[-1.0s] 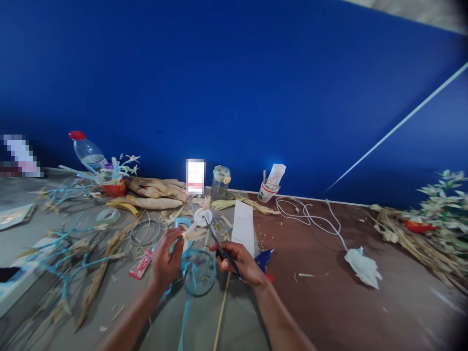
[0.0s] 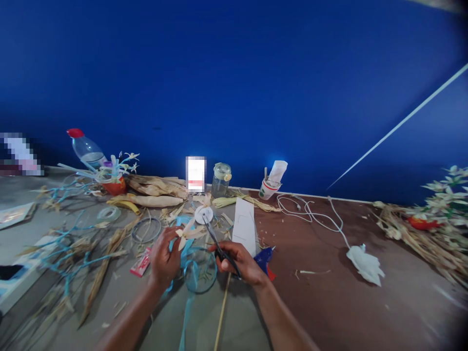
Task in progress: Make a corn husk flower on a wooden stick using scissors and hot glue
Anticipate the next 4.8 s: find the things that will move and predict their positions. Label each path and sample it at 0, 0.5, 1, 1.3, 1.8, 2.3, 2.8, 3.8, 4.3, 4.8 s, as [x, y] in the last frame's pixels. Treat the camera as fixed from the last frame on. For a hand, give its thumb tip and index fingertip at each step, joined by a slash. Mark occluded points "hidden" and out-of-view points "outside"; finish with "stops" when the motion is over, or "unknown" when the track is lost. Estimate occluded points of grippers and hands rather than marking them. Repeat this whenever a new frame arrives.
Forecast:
black-handled scissors: [217, 248] [224, 254] [224, 255] [224, 255] [230, 253] [229, 260] [228, 259] [230, 257] [232, 254] [233, 253]
right hand: [222, 265]/[208, 255] [229, 276]/[217, 263] [226, 274]/[216, 263] [226, 273]/[217, 263] [230, 270]/[222, 261] [233, 279]/[223, 270] [232, 278]/[222, 269] [234, 276]/[225, 269] [236, 271]/[226, 264] [237, 270]/[226, 263]

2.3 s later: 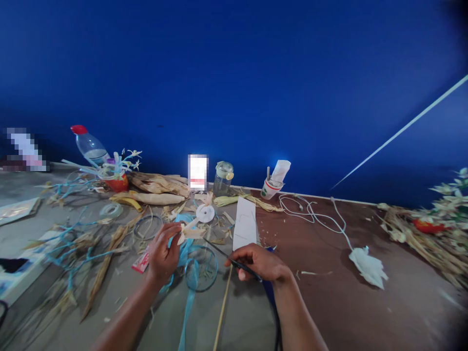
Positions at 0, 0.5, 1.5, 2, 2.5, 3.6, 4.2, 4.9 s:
corn husk flower: [189, 232] [190, 232] [190, 233] [189, 234] [190, 237] [187, 239] [184, 243] [185, 244]
right hand: [233, 278]/[224, 269] [233, 277]/[223, 268] [235, 275]/[225, 267] [237, 270]/[226, 263] [238, 269]/[227, 262] [234, 275]/[223, 266] [244, 288]/[225, 277] [250, 290]/[228, 280]

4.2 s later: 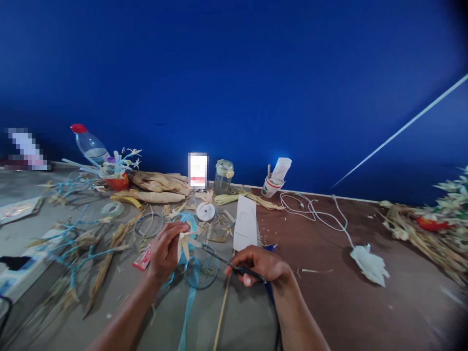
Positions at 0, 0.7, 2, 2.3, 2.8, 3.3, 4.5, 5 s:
black-handled scissors: [230, 264] [231, 265] [228, 266] [228, 265] [228, 265] [232, 270] [233, 250] [230, 253]
right hand: [244, 286]/[225, 275] [250, 288]/[228, 278] [245, 285]/[225, 278] [245, 286]/[225, 277] [243, 287]/[226, 278] [252, 298]/[230, 283] [242, 269]/[227, 260] [236, 275]/[225, 265]

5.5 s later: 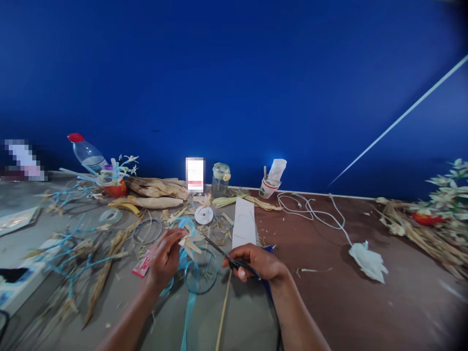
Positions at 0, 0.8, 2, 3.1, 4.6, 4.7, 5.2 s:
black-handled scissors: [228, 257] [228, 259] [211, 250] [208, 252] [211, 264] stops
corn husk flower: [189, 242] [189, 244] [161, 242] [177, 234] [202, 223] [211, 215] [212, 212]
light blue ribbon: [192, 273] [192, 273] [192, 273] [192, 273] [196, 282] [197, 280] [199, 275]
left hand: [179, 241]/[185, 235] [180, 241]/[187, 236] [167, 242]/[163, 241] [176, 235]/[177, 234] [186, 241]/[190, 233] [180, 238]/[183, 229] [194, 241]/[199, 241]
right hand: [233, 275]/[223, 269] [233, 275]/[223, 269] [219, 266]/[213, 245] [213, 260]/[210, 249] [199, 231]/[200, 234] [208, 223]/[210, 228] [218, 218]/[221, 223]

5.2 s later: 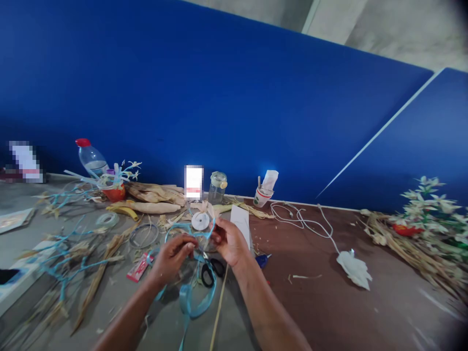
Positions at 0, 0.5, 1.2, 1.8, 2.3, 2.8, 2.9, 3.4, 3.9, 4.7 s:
corn husk flower: [211, 215] [202, 229] [202, 234] [204, 244] [201, 243] [200, 241] [200, 241] [207, 236] [201, 238] hidden
left hand: [192, 243]/[196, 244] [197, 245]/[196, 246] [199, 245]/[196, 245] [203, 247]/[202, 253] [198, 240]/[195, 252] [193, 240]/[195, 241] [189, 239]/[190, 235] [180, 232]/[176, 223] [190, 234]/[188, 240] [179, 233]/[181, 244]
right hand: [216, 221]/[218, 227] [198, 230]/[200, 234] [204, 239]/[203, 239] [206, 242]/[210, 245] [206, 242]/[210, 246] [203, 248]/[205, 251] [203, 248]/[205, 252] [205, 245]/[208, 247] [205, 247]/[208, 251] [206, 234]/[203, 236]

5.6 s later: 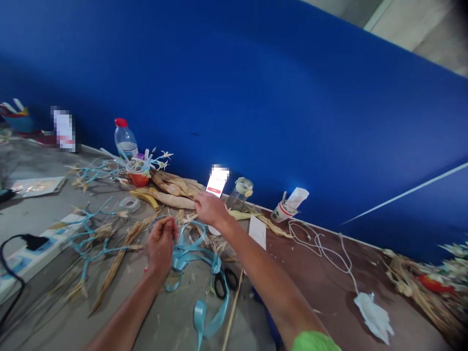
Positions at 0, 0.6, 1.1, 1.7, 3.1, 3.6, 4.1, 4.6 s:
long pale dried corn husk: [173, 200] [173, 200] [173, 200] [173, 200] [173, 200] [173, 200] [170, 201] [184, 183]
left hand: [173, 221]/[174, 221] [181, 231]/[184, 232] [185, 230]/[187, 234] [185, 230]/[185, 238] [189, 228]/[191, 230] [186, 234]/[189, 229] [183, 232]/[184, 226] [184, 226]/[183, 224]
right hand: [197, 201]/[195, 204] [239, 211]/[235, 213] [236, 221]/[232, 215] [238, 220]/[235, 218] [248, 212]/[242, 204] [185, 201]/[184, 198] [179, 211]/[182, 201] [188, 198]/[191, 195]

